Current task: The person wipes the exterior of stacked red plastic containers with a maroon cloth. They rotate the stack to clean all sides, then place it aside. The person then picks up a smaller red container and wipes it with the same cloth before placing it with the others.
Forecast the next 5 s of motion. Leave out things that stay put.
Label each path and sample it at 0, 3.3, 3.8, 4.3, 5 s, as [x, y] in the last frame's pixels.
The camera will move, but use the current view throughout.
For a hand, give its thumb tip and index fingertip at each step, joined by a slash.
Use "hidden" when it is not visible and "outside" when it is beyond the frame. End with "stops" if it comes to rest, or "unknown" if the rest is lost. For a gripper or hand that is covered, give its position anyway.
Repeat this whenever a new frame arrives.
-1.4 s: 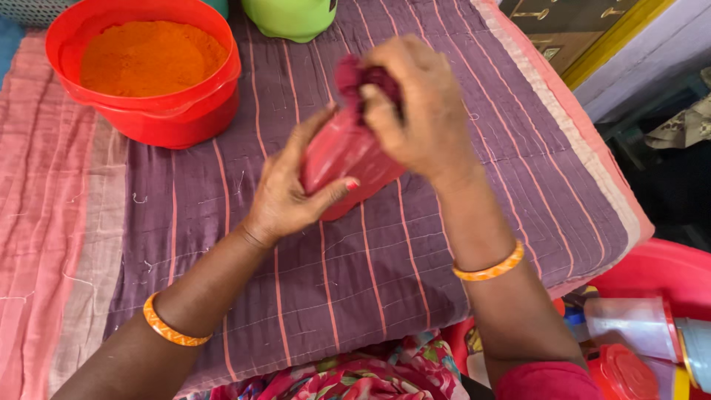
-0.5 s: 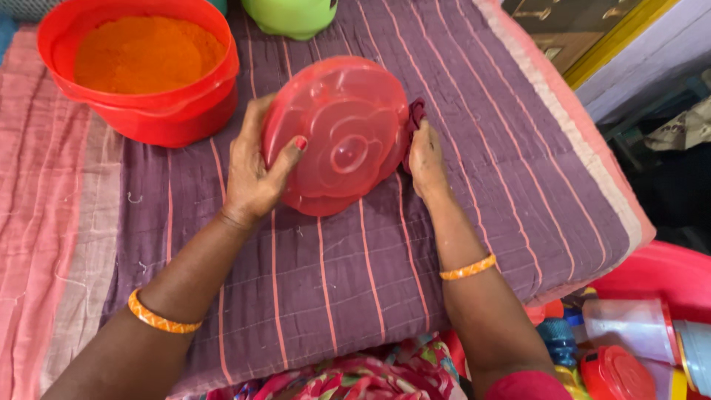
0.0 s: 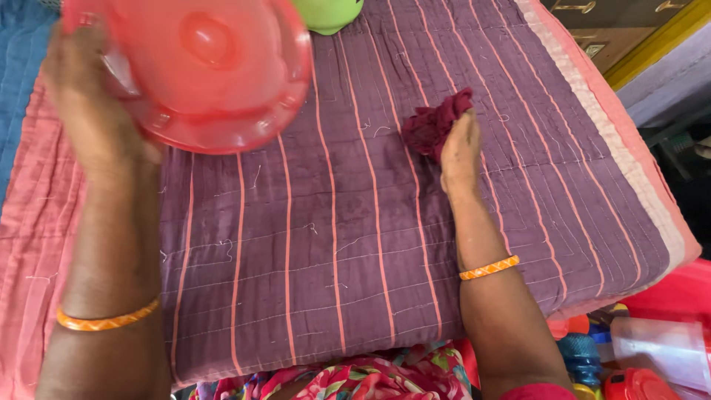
red plastic lid: [194, 56] [176, 41] hidden hidden [193, 71]
red plastic container: [187, 86] [187, 86] [187, 86] [187, 86] [213, 138]
maroon cloth: [433, 126] [382, 137] [382, 137] [407, 122] [307, 115]
left hand: [101, 42]/[76, 19] [235, 59]/outside unknown
right hand: [468, 111]/[448, 98] [395, 128]/[390, 126] [398, 128]/[390, 125] [428, 119]/[417, 114] [324, 87]/[297, 90]

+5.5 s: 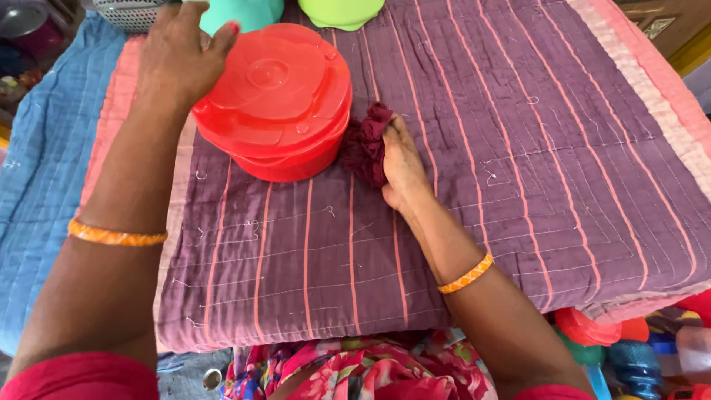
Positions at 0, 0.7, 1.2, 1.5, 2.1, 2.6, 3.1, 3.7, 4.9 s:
red plastic lid: [271, 87] [269, 85] [265, 85] [266, 86] [263, 75] [269, 78] [265, 80] [266, 82] [261, 87]
red plastic container: [283, 148] [296, 166] [295, 169] [297, 172] [272, 147] [274, 145] [272, 146] [274, 149] [273, 152]
maroon cloth: [367, 144] [356, 130] [353, 131] [353, 127] [347, 118] [350, 121] [354, 109] [358, 109] [349, 92]
left hand: [237, 35]/[210, 13] [333, 127]/[305, 67] [335, 121]/[302, 68] [335, 120]/[304, 76] [238, 30]/[226, 37] [247, 43]/[242, 41] [248, 48]/[234, 35] [247, 53]/[233, 37] [252, 53]/[249, 42]
right hand: [383, 122]/[371, 112] [349, 128]/[355, 113] [342, 128]/[347, 112] [342, 123]/[350, 112] [339, 123]/[348, 103] [340, 117]/[345, 100] [344, 107]/[347, 96] [346, 108]/[353, 92] [341, 72]/[328, 71]

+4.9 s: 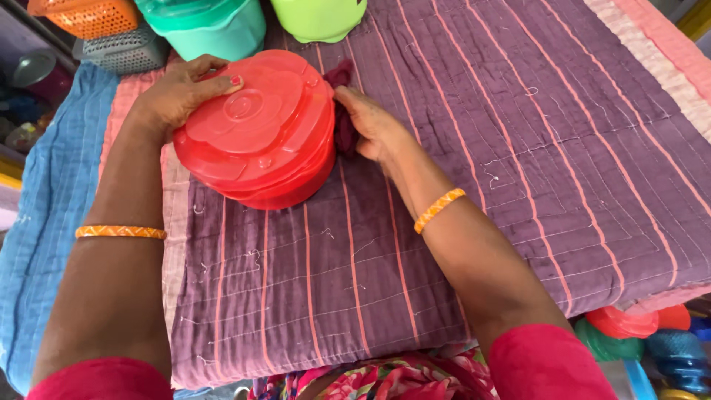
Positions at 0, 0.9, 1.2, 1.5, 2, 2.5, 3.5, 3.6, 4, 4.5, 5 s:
red plastic lid: [253, 116] [259, 109] [258, 108] [261, 109] [262, 112] [260, 111] [260, 104] [260, 104] [252, 107] [258, 101] [260, 107]
maroon cloth: [342, 109] [345, 145] [343, 167] [346, 151] [343, 151] [333, 167] [344, 142] [345, 139] [336, 141] [332, 143] [324, 146]
left hand: [238, 84]/[236, 72] [239, 79]/[237, 69] [239, 78]/[235, 67] [237, 78]/[232, 69] [236, 83]/[232, 72] [237, 83]/[233, 72] [228, 82]/[219, 78] [225, 81]/[217, 78] [209, 88]/[198, 77] [176, 105]/[182, 102] [170, 123]/[180, 111]
right hand: [332, 90]/[318, 90] [334, 149]/[343, 136] [336, 150]/[342, 142] [336, 144]/[350, 129] [331, 141]/[344, 131] [319, 161]/[335, 151] [333, 135]/[337, 125] [333, 128]/[334, 119] [325, 130]/[327, 121] [318, 135]/[339, 125] [309, 148]/[329, 141]

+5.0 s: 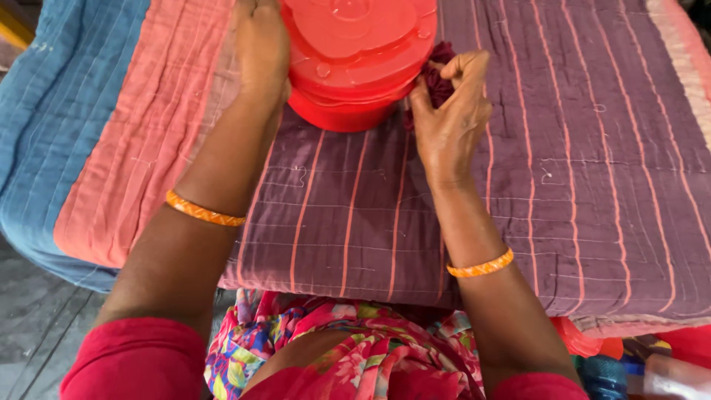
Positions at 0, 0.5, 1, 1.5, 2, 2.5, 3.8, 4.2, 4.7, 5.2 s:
red plastic lid: [355, 24] [346, 22] [345, 22] [344, 23] [345, 23] [348, 23] [344, 25] [376, 35] [384, 35] [386, 34]
red plastic container: [347, 103] [341, 106] [340, 107] [339, 105] [339, 103] [341, 103] [336, 108] [370, 119] [380, 124] [381, 122]
maroon cloth: [435, 82] [419, 105] [463, 120] [433, 120] [415, 113] [420, 103] [411, 126] [452, 98] [449, 105] [451, 106]
left hand: [264, 6]/outside [262, 10]/outside [261, 17]/outside [259, 3]/[263, 1] [266, 3]/outside [272, 2]/outside outside [364, 126]/[330, 19] [403, 127]/[413, 45] [405, 118]/[427, 40]
right hand: [415, 79]/[448, 77] [405, 98]/[431, 94] [486, 91]/[470, 75] [429, 94]/[440, 80] [412, 94]/[424, 84] [410, 89]/[437, 82] [414, 105]/[424, 87] [460, 71]/[463, 54] [448, 88]/[461, 61] [450, 92]/[463, 62]

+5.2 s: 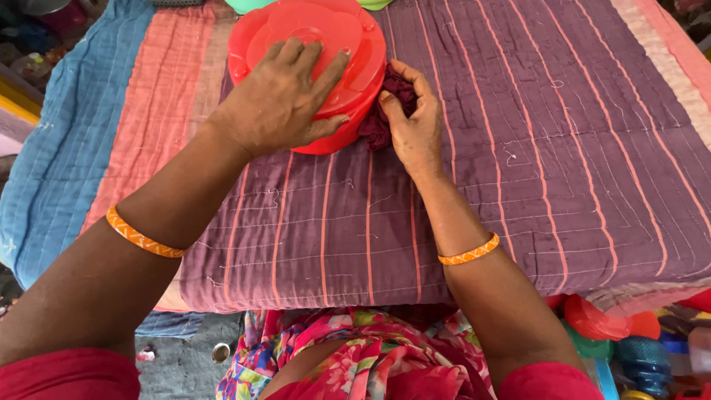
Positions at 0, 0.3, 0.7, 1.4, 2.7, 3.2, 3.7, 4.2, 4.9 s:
red plastic container: [324, 131] [324, 133] [318, 133] [313, 124] [311, 122] [313, 123] [318, 120] [313, 125] [319, 127]
maroon cloth: [389, 106] [386, 108] [390, 105] [374, 117] [348, 148] [401, 131] [390, 147] [365, 137] [349, 131]
left hand: [342, 123]/[342, 52] [346, 119]/[349, 54] [340, 116]/[346, 57] [282, 145]/[227, 63] [318, 138]/[217, 74] [319, 143]/[222, 77] [321, 142]/[222, 76] [318, 143]/[215, 74] [308, 156]/[240, 76]
right hand: [383, 93]/[390, 64] [384, 95]/[392, 64] [385, 97]/[397, 74] [375, 100]/[378, 79] [355, 117]/[370, 111] [417, 100]/[405, 95] [431, 81]/[422, 87] [385, 104]/[391, 92] [346, 129]/[345, 116]

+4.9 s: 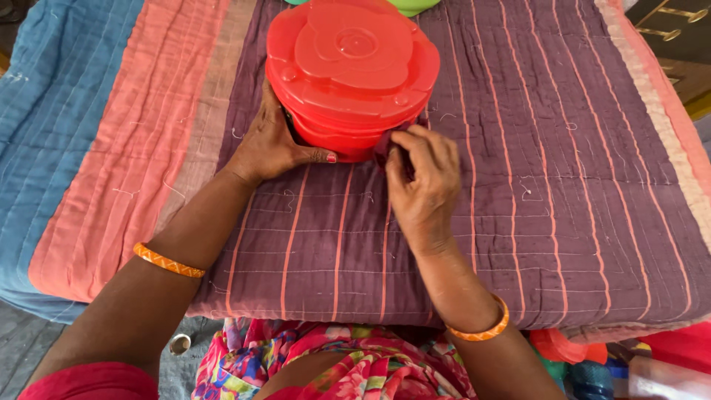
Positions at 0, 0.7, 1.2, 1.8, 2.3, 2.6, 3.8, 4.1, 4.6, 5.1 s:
red plastic lid: [353, 53] [360, 49] [366, 45] [364, 49] [363, 46] [364, 46] [399, 54] [393, 51] [400, 48] [402, 49]
red plastic container: [349, 132] [356, 124] [361, 120] [360, 123] [361, 118] [362, 119] [389, 129] [385, 126] [391, 123] [393, 122]
maroon cloth: [400, 150] [413, 155] [419, 159] [403, 150] [408, 154] [404, 147] [436, 168] [424, 167] stops
left hand: [335, 163]/[273, 61] [358, 156]/[274, 67] [362, 151]/[280, 73] [358, 157]/[279, 76] [355, 157]/[280, 76] [359, 159]/[280, 80] [346, 143]/[305, 85] [351, 141]/[317, 36] [375, 146]/[323, 43] [397, 150]/[314, 59]
right hand: [396, 147]/[400, 134] [371, 147]/[369, 133] [357, 149]/[359, 133] [372, 157]/[360, 131] [356, 156]/[343, 128] [364, 158]/[350, 131] [474, 109]/[476, 97] [452, 128]/[454, 116] [441, 131]/[444, 124] [436, 133]/[439, 126]

